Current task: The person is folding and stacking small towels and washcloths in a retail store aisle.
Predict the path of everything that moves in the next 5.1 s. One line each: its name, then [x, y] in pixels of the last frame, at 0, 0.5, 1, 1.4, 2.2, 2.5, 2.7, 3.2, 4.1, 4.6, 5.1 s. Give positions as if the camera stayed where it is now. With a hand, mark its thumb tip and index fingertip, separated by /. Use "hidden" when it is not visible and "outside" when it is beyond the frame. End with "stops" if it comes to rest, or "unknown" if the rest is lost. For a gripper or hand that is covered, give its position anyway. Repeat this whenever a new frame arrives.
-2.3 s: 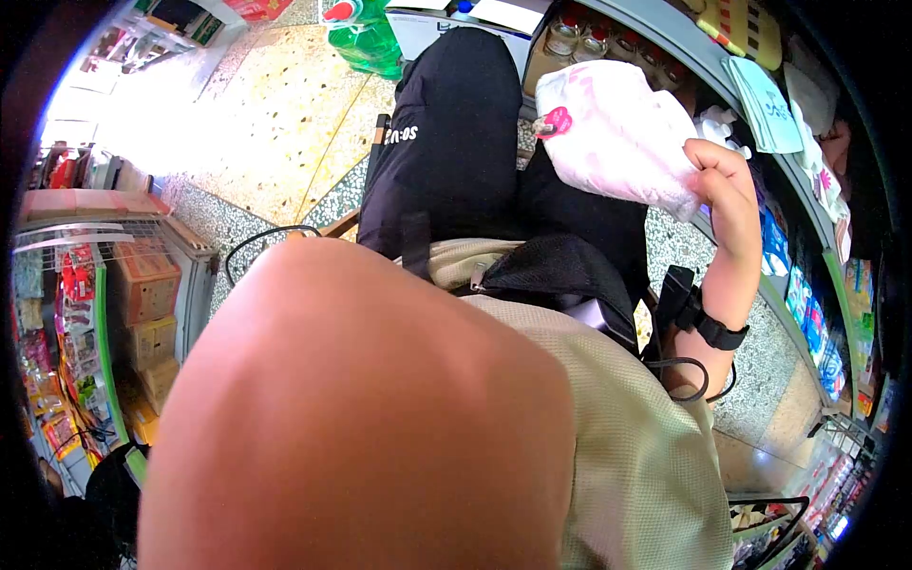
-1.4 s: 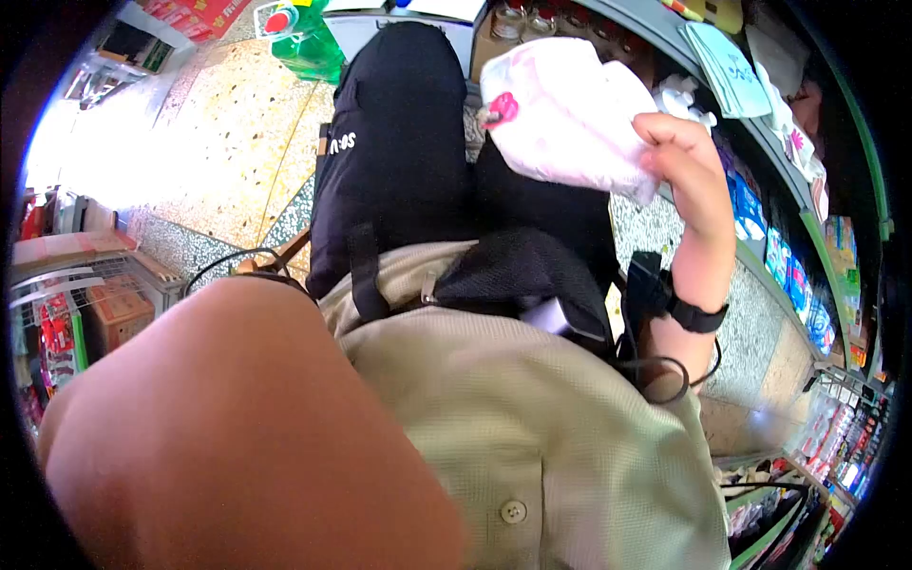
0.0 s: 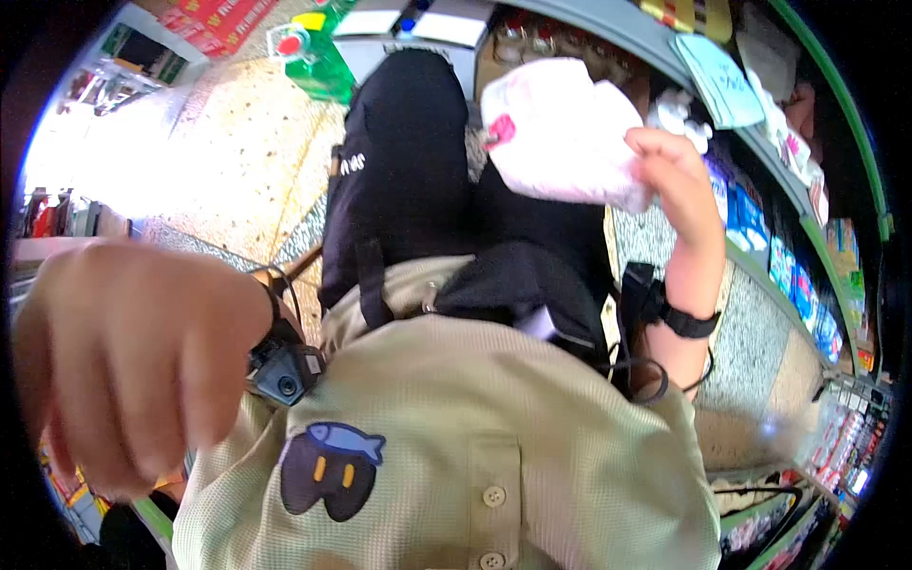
pale pink towel with flower-shaped tag: [564, 134] [542, 99] [517, 121] [502, 119] [512, 122] [504, 125] [528, 84] outside [422, 76] [409, 57] [386, 24]
left hand: [54, 417]/[101, 492] [533, 195]/[544, 94] [447, 90]/[448, 82] [374, 37]/[364, 21] [337, 55]/[352, 17] [348, 53]/[358, 20] [300, 35]/[309, 12] unknown
right hand: [637, 170]/[629, 167] [548, 128]/[535, 120] [592, 117]/[578, 80] [591, 209]/[595, 184] [554, 209]/[551, 198] [582, 43]/[570, 27] outside unknown

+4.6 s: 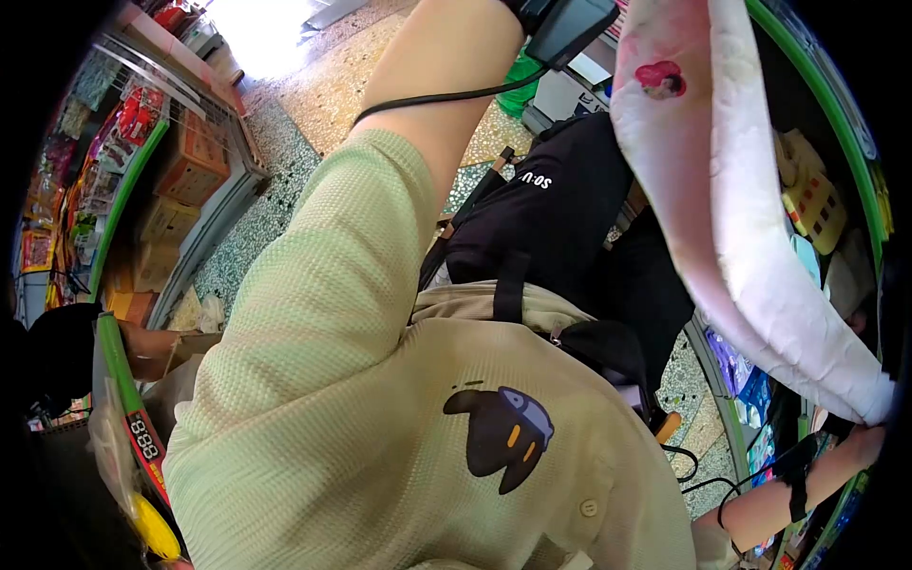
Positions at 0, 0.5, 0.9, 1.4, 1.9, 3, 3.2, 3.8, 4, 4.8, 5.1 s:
pale pink towel with flower-shaped tag: [689, 174] [725, 172] [766, 172] [761, 371] [759, 296] [729, 298] [720, 291] [784, 243] [791, 225] [812, 282] [822, 270]

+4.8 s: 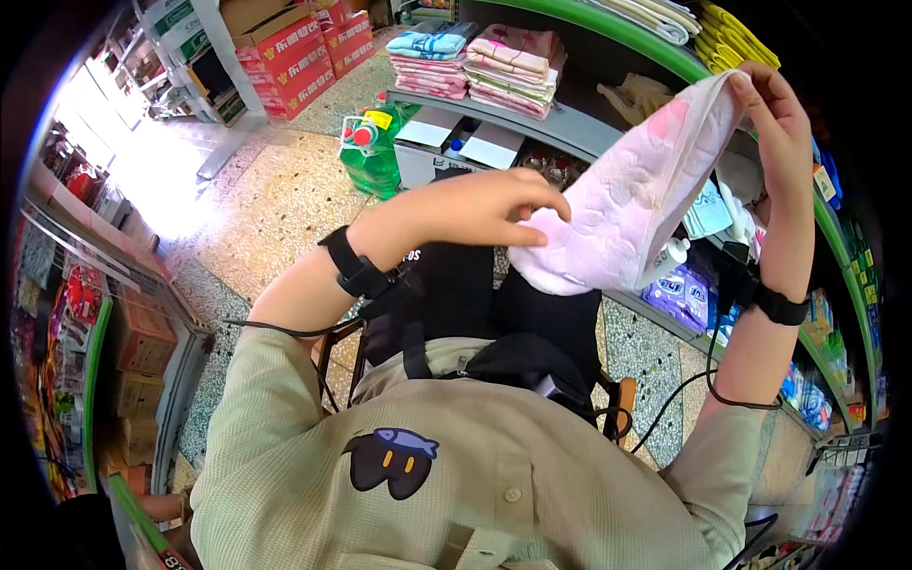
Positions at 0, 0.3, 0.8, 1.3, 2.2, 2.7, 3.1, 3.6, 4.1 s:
pale pink towel with flower-shaped tag: [636, 197] [649, 178] [645, 170] [567, 164] [545, 152] [547, 170] [536, 192] [537, 173] [522, 148]
left hand: [542, 243]/[567, 218] [567, 298]/[612, 270] [549, 278]/[547, 243] [378, 102]/[372, 97] [379, 44]/[371, 56] [559, 67]/[547, 59] [573, 71]/[570, 63] [569, 85]/[575, 65] [519, 44]/[536, 25]
right hand: [740, 81]/[733, 69] [728, 60]/[723, 52] [740, 43]/[739, 37] [789, 101]/[779, 92] [749, 113]/[738, 116] [610, 77]/[613, 93] [582, 77]/[583, 92] [620, 96]/[605, 76] [625, 139]/[613, 80]

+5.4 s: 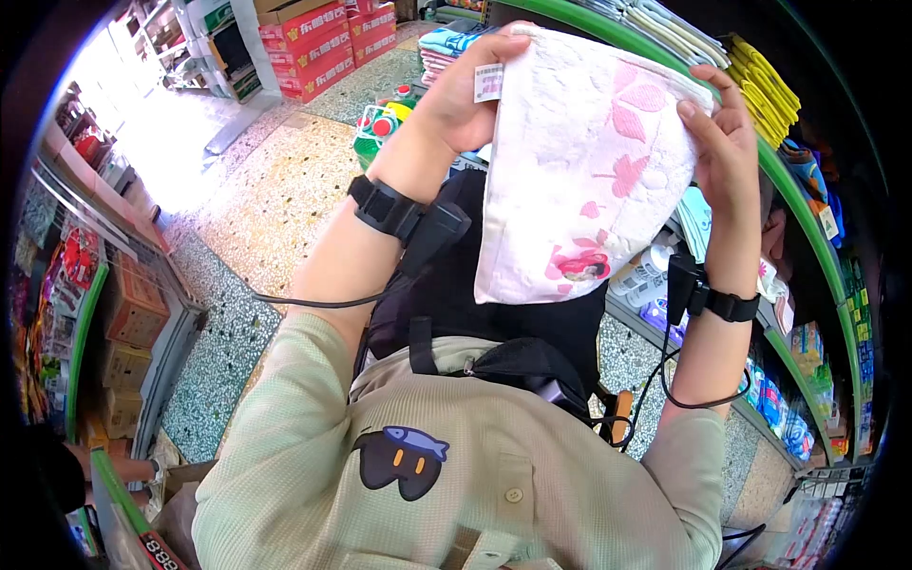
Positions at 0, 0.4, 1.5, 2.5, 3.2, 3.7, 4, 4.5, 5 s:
pale pink towel with flower-shaped tag: [587, 164] [585, 162] [558, 198] [568, 212] [577, 251] [581, 250] [583, 256] [585, 248] [583, 262]
left hand: [525, 40]/[562, 40] [544, 42]/[591, 51] [533, 170]/[536, 127] [530, 157]/[550, 165] [547, 249]/[544, 247] [564, 228]/[558, 231] [574, 238]/[570, 226] [576, 232]/[575, 222] [574, 232]/[567, 231]
right hand: [683, 108]/[686, 74] [649, 196]/[615, 165] [622, 198]/[627, 159] [619, 194]/[598, 194] [633, 242]/[637, 248] [624, 247]/[615, 249] [620, 266]/[612, 267] [615, 260]/[607, 258] [616, 277]/[606, 282]

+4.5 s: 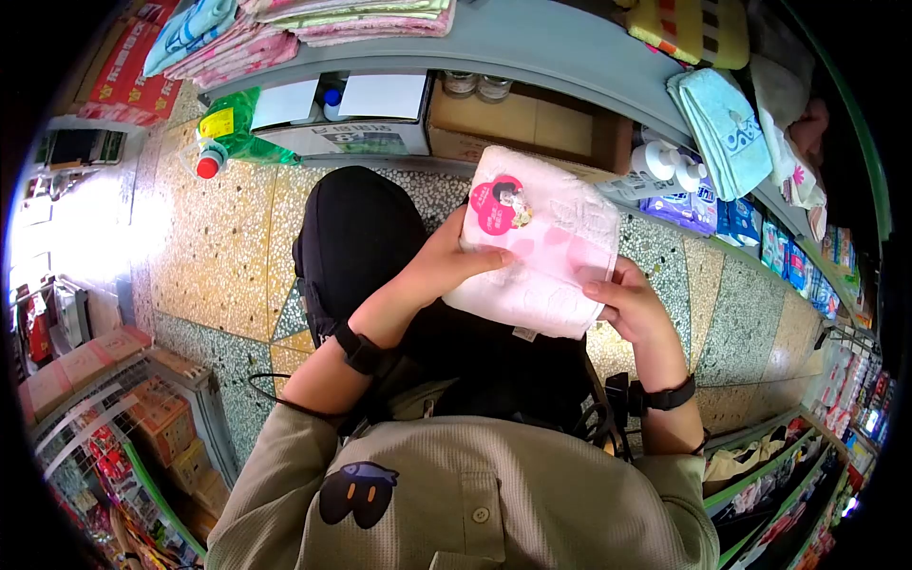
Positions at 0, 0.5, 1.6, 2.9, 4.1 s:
pale pink towel with flower-shaped tag: [539, 242] [543, 246] [544, 16] [528, 4] [536, 6]
yellow towel with checkered stripes: [690, 30] [690, 30] [690, 30] [690, 30] outside
left hand: [514, 256]/[512, 214] [512, 244]/[503, 220] [479, 94]/[482, 73] [501, 159]/[499, 153] [506, 161]/[502, 155]
right hand: [588, 281]/[576, 261] [596, 269]/[583, 272] outside/[599, 8] [474, 10]/outside outside

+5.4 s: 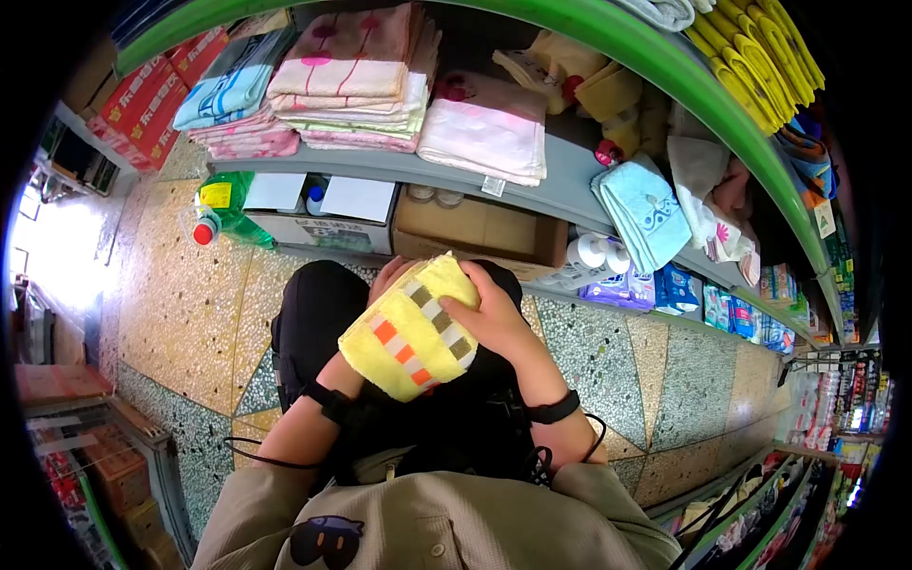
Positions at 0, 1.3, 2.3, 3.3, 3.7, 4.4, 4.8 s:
yellow towel with checkered stripes: [413, 328] [411, 334] [399, 329] [460, 297] [461, 290] [374, 284] [374, 358]
left hand: [400, 273]/[419, 260] [392, 316]/[413, 312] [406, 282]/[422, 257] [317, 324]/[321, 294] [299, 287]/[304, 277] [116, 211]/[120, 195] [108, 270]/[123, 254]
right hand: [443, 302]/[457, 265] [436, 303]/[450, 275] [432, 301]/[446, 263] [688, 252]/[680, 241] [706, 266]/[704, 250] [783, 276]/[777, 258] [773, 311]/[757, 311]

